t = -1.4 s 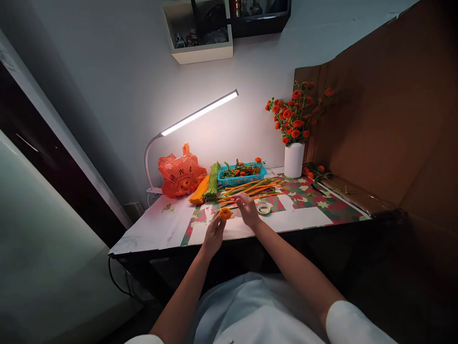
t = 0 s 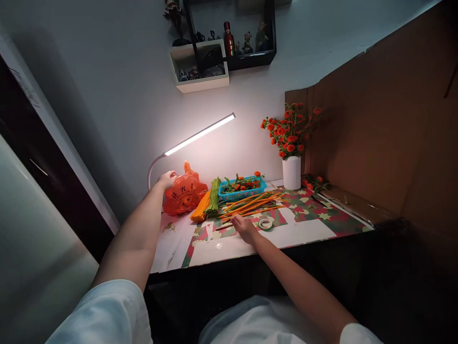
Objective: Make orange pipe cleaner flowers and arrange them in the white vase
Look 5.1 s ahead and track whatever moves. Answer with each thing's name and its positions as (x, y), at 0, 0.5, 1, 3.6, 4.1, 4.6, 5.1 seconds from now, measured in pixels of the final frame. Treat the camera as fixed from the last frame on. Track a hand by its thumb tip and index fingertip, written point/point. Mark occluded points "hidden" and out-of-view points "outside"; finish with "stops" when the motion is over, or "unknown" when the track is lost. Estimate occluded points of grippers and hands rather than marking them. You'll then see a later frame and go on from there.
long orange pipe cleaner: hidden hidden hidden (165, 155) (201, 193) (231, 205) (230, 202)
green pipe cleaner stem: hidden hidden hidden (248, 175) (274, 180) (284, 177) (268, 185)
left hand: (177, 177)/(177, 174) (233, 203)/(233, 200) (231, 203)/(231, 206) (168, 155)/(173, 160) (208, 186)/(208, 193) (237, 202)/(236, 211) (245, 196)/(242, 201)
right hand: (231, 218)/(234, 227) (228, 224)/(232, 233) (227, 226)/(230, 234) (253, 173)/(251, 173) (278, 159)/(276, 162) (281, 173)/(278, 179) (266, 179)/(263, 187)

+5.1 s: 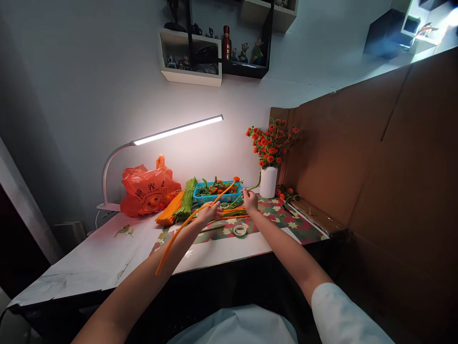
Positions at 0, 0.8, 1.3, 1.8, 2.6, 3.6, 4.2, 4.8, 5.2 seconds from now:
long orange pipe cleaner: (205, 205) (200, 209) (196, 208) (187, 208) (188, 208) (192, 209) (202, 216) (210, 216) (218, 217)
green pipe cleaner stem: (246, 192) (247, 196) (247, 195) (234, 203) (232, 206) hidden hidden hidden hidden
left hand: (222, 200)/(218, 205) (218, 204)/(210, 209) (212, 204)/(205, 207) (198, 202)/(190, 208) (199, 205)/(191, 209) (205, 207)/(200, 215) (213, 208)/(217, 218) (222, 218)/(223, 224) (217, 220)/(221, 216)
right hand: (245, 186)/(240, 193) (242, 191)/(237, 198) (239, 191)/(236, 198) (230, 197)/(228, 200) (227, 196)/(226, 203) (229, 207)/(227, 204) (215, 221)/(211, 208) (223, 217)/(220, 218) (222, 217)/(221, 218)

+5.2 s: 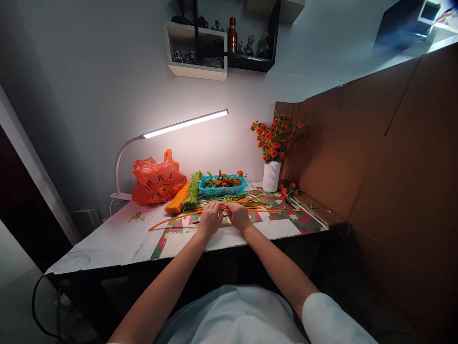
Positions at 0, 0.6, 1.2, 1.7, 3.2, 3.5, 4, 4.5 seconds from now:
left hand: (221, 210)/(225, 207) (221, 209)/(224, 207) (223, 210)/(224, 210) (224, 210)/(223, 212) (222, 211)/(219, 217) (221, 211)/(220, 216) (225, 214)/(227, 216) (225, 215)/(215, 221)
right hand: (225, 208)/(225, 209) (228, 208)/(225, 201) (225, 210)/(222, 205) (225, 209)/(225, 212) (223, 213)/(221, 214) (224, 211)/(222, 214) (227, 218)/(227, 214) (223, 218)/(229, 219)

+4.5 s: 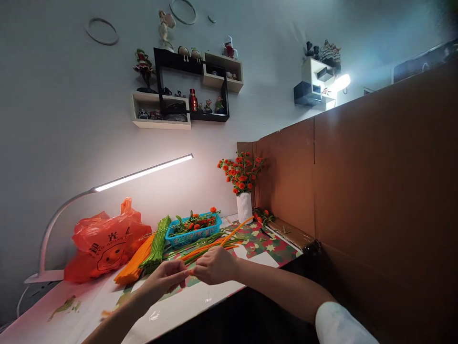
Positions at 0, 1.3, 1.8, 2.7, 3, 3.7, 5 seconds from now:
long orange pipe cleaner: (188, 269) (190, 282) (189, 285) (187, 281) (191, 278) (186, 286) (191, 278)
left hand: (193, 270)/(183, 280) (183, 284)/(190, 286) (175, 293)/(185, 285) (194, 277)/(186, 291) (186, 284)/(190, 284) (190, 286)/(183, 300) (192, 280)/(188, 287)
right hand: (192, 273)/(201, 272) (191, 290)/(195, 285) (190, 291)/(192, 290) (196, 283)/(195, 286) (193, 285)/(195, 287) (194, 284)/(195, 289) (197, 277)/(199, 283)

